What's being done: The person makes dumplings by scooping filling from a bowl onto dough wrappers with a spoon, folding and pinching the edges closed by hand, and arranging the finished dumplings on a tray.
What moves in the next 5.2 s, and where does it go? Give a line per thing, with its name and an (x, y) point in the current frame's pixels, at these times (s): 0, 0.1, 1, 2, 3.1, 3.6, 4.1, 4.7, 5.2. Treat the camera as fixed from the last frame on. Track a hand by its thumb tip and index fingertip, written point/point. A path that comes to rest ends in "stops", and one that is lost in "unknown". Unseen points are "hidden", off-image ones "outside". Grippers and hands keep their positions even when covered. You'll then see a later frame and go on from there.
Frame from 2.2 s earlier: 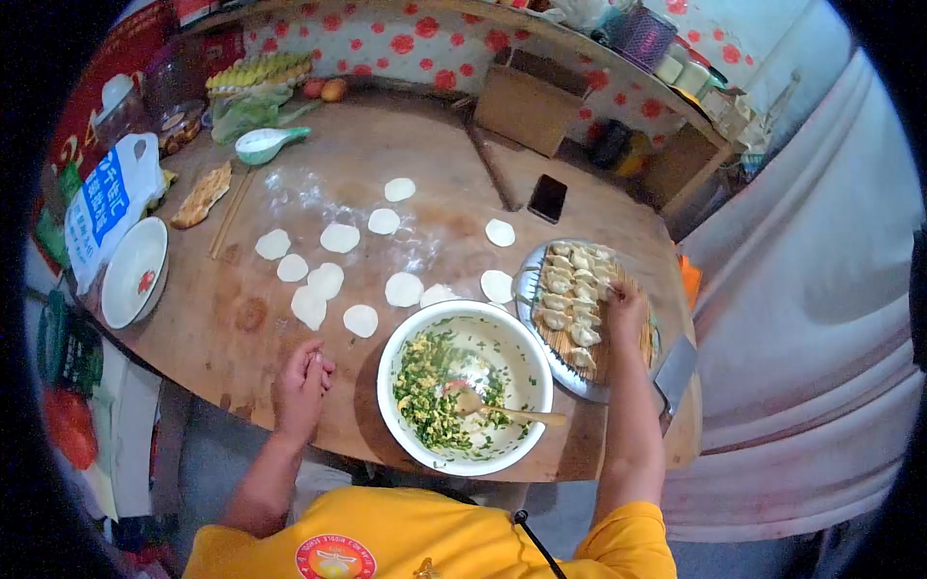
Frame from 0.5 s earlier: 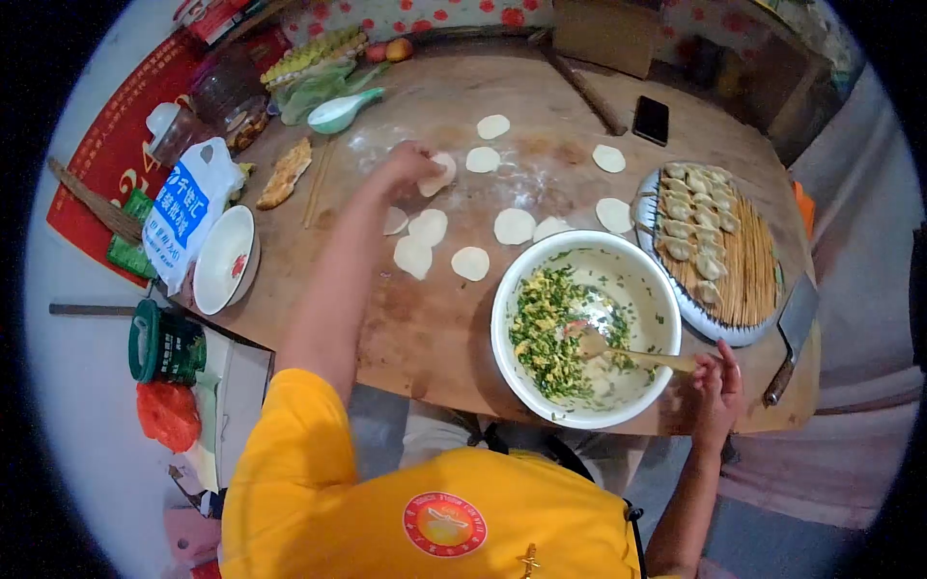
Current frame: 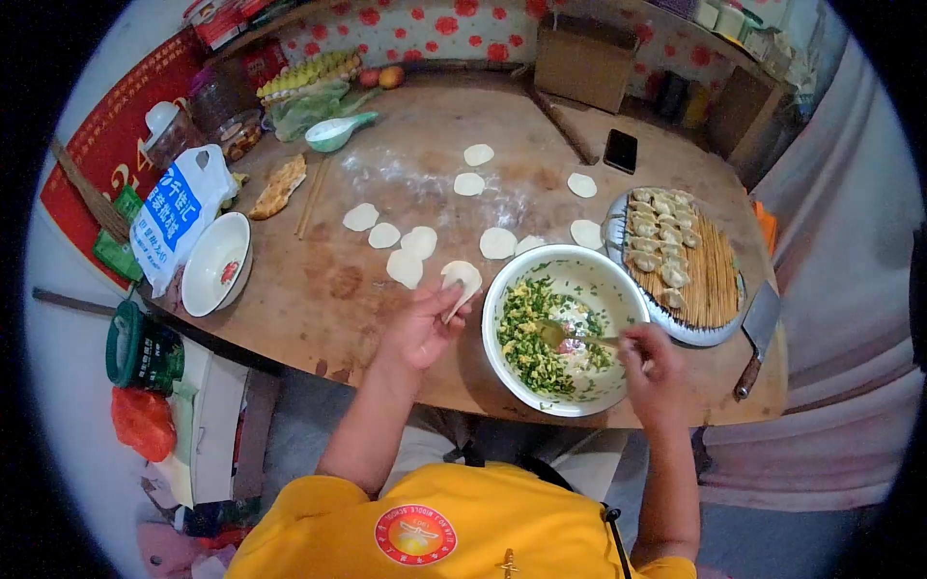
wooden-colored filling spoon: (587, 339) (575, 335) (577, 315) (563, 343) (647, 373) stops
round dough wrapper / dumpling: (461, 281) (455, 283) (478, 323) (556, 301) (562, 372) (556, 359) (568, 350) (562, 391) (560, 410)
left hand: (452, 285)/(460, 278) (449, 292)/(461, 285) (462, 318)/(481, 305) (551, 313)/(560, 284) (544, 361)/(565, 351) (549, 361)/(570, 344) (549, 366)/(568, 335) (549, 408)/(568, 364) (562, 431)/(578, 388)
right hand: (624, 343)/(628, 334) (596, 340)/(599, 331) (612, 305)/(606, 309) (570, 386)/(565, 371) (568, 411)/(560, 400) (562, 387)/(566, 382) (573, 369)/(575, 356) (575, 420)/(584, 379) (580, 421)/(569, 407)

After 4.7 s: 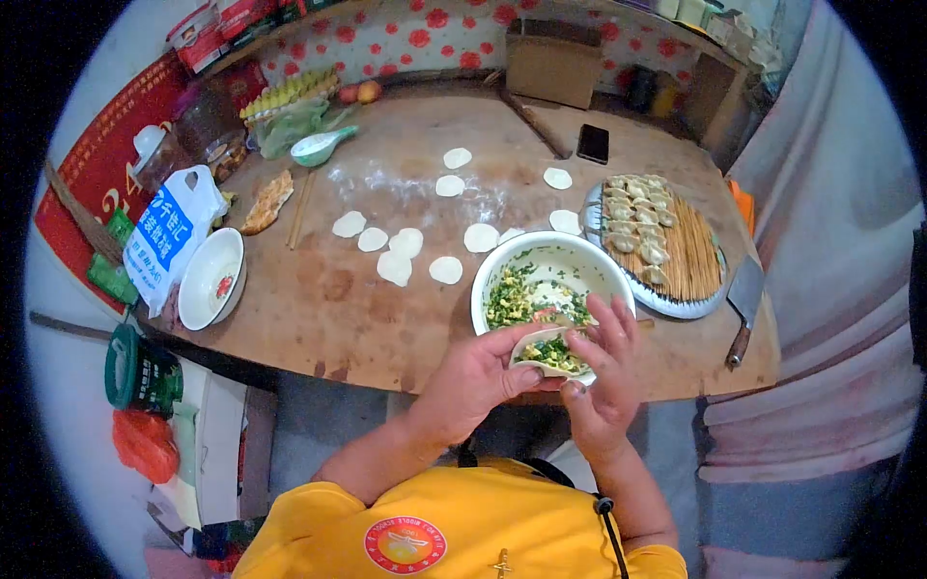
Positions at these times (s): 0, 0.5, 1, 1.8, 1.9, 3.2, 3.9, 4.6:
round dough wrapper / dumpling: (550, 353) (551, 373) (534, 375) (564, 374) (571, 381) (570, 428) (562, 434) (566, 427)
left hand: (539, 368)/(553, 329) (554, 390)/(566, 350) (546, 383)/(551, 320) (545, 382)/(548, 350) (555, 391)/(557, 358) (555, 451)/(563, 417) (557, 450)/(566, 416) (544, 431)/(553, 415)
right hand: (565, 378)/(569, 339) (571, 379)/(559, 368) (562, 373)/(562, 357) (590, 392)/(603, 375) (594, 396)/(608, 381) (588, 429)/(597, 420) (588, 435)/(596, 429) (574, 429)/(579, 418)

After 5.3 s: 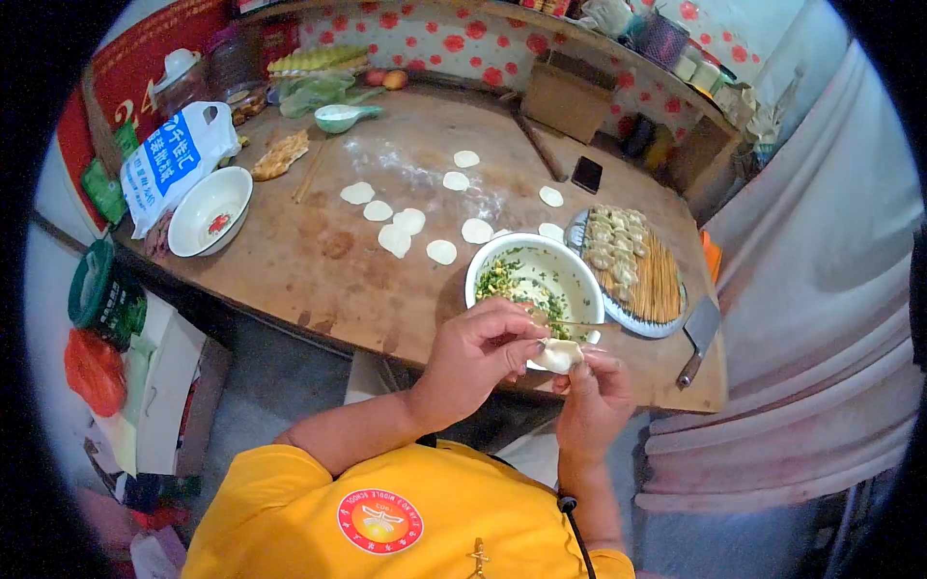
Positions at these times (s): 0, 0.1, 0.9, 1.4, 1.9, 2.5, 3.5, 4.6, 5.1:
wooden-colored filling spoon: (577, 323) (577, 323) (577, 323) (577, 323) (577, 323) (577, 323) (577, 323) (572, 303) (552, 320)
round dough wrapper / dumpling: (558, 355) (560, 358) (552, 386) (549, 384) (575, 352) (652, 285) (641, 254) stops
round dough wrapper / dumpling: (550, 232) (550, 232) (550, 232) (550, 232) (550, 232) (550, 232) (550, 232) (527, 197) (453, 272)
left hand: (536, 348)/(540, 340) (536, 358)/(541, 342) (540, 380)/(542, 374) (540, 368)/(542, 369) (563, 365)/(562, 347) (532, 288)/(537, 261) (463, 235)/(464, 222) (527, 188)/(530, 191) (454, 258)/(458, 253)
right hand: (570, 369)/(580, 353) (577, 367)/(592, 355) (564, 384)/(570, 381) (558, 381)/(562, 369) (603, 353)/(591, 340) (656, 291)/(658, 292) (651, 296)/(641, 298) (593, 302)/(589, 306) (559, 302)/(553, 313)

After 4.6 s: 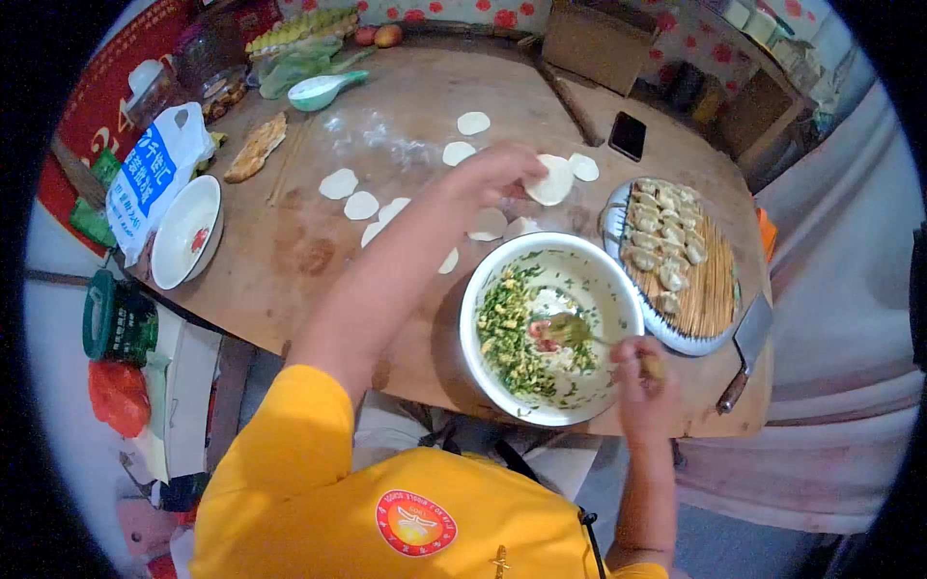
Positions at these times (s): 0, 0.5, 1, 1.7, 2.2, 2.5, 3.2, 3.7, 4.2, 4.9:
wooden-colored filling spoon: (601, 342) (568, 365) (584, 342) (584, 351) (610, 333) (605, 364) (568, 408) (537, 434) stops
round dough wrapper / dumpling: (547, 179) (442, 300) (456, 311) (559, 304) (539, 297) (537, 289) (547, 316) (525, 316) (525, 331) (531, 330)
left hand: (547, 170)/(552, 172) (438, 289)/(448, 274) (437, 300)/(459, 288) (551, 321)/(564, 283) (529, 312)/(542, 276) (525, 301)/(538, 266) (533, 331)/(548, 290) (514, 327)/(527, 291) (515, 339)/(536, 305) (519, 338)/(539, 308)
right hand: (628, 348)/(622, 349) (583, 344)/(574, 355) (628, 330)/(617, 340) (602, 376)/(602, 377) (676, 339)/(661, 345) (649, 355)/(638, 365) (605, 383)/(629, 355) (564, 355)/(573, 338) (544, 336)/(528, 301) (561, 355)/(559, 329)

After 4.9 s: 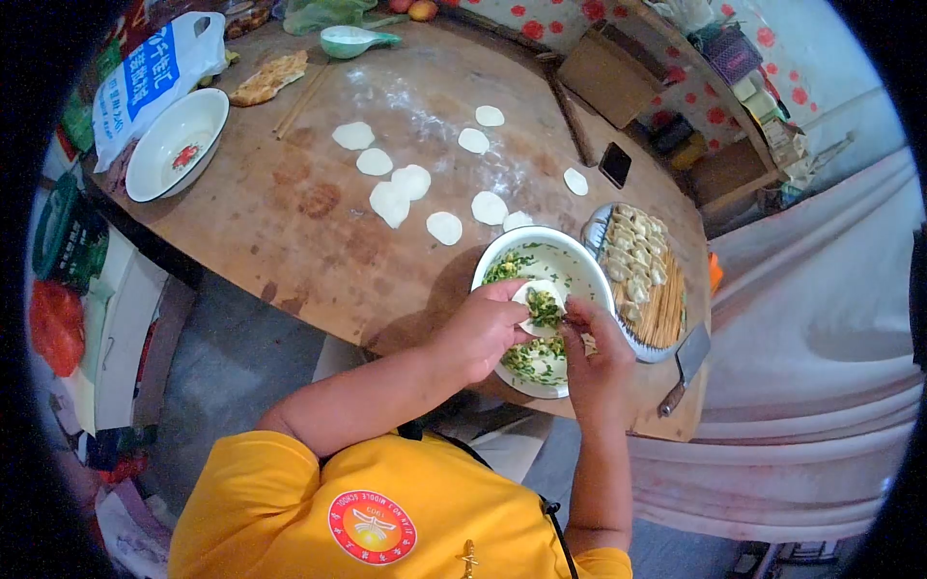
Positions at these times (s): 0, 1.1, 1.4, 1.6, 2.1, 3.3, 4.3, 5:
round dough wrapper / dumpling: (540, 307) (538, 303) (542, 304) (552, 307) (547, 339) (574, 405) (559, 389) (561, 401)
left hand: (533, 311)/(550, 289) (547, 321)/(565, 296) (540, 315)/(564, 290) (532, 277)/(557, 273) (526, 286)/(569, 300) (567, 432)/(588, 367) (556, 413)/(573, 366) (558, 421)/(579, 372)
right hand: (570, 329)/(575, 306) (546, 303)/(552, 272) (553, 304)/(555, 276) (625, 303)/(638, 266) (557, 372)/(582, 338) (585, 427)/(591, 404) (692, 401)/(709, 365) (603, 424)/(607, 397)

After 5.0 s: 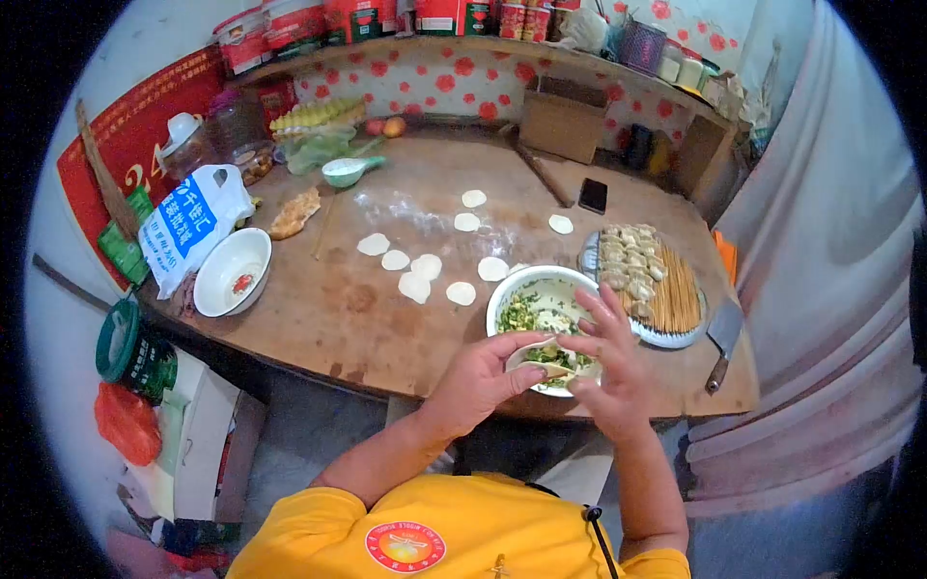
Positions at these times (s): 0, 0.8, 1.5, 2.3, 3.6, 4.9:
round dough wrapper / dumpling: (542, 360) (538, 383) (550, 375) (558, 393) (560, 370) (573, 377)
left hand: (541, 374)/(551, 338) (548, 394)/(547, 339) (534, 382)/(537, 354) (546, 401)/(551, 375) (537, 367)/(538, 354) (564, 363)/(566, 363)
right hand: (576, 365)/(569, 342) (561, 384)/(566, 366) (584, 400)/(600, 378) (586, 399)/(589, 384) (573, 391)/(574, 373) (584, 372)/(583, 365)

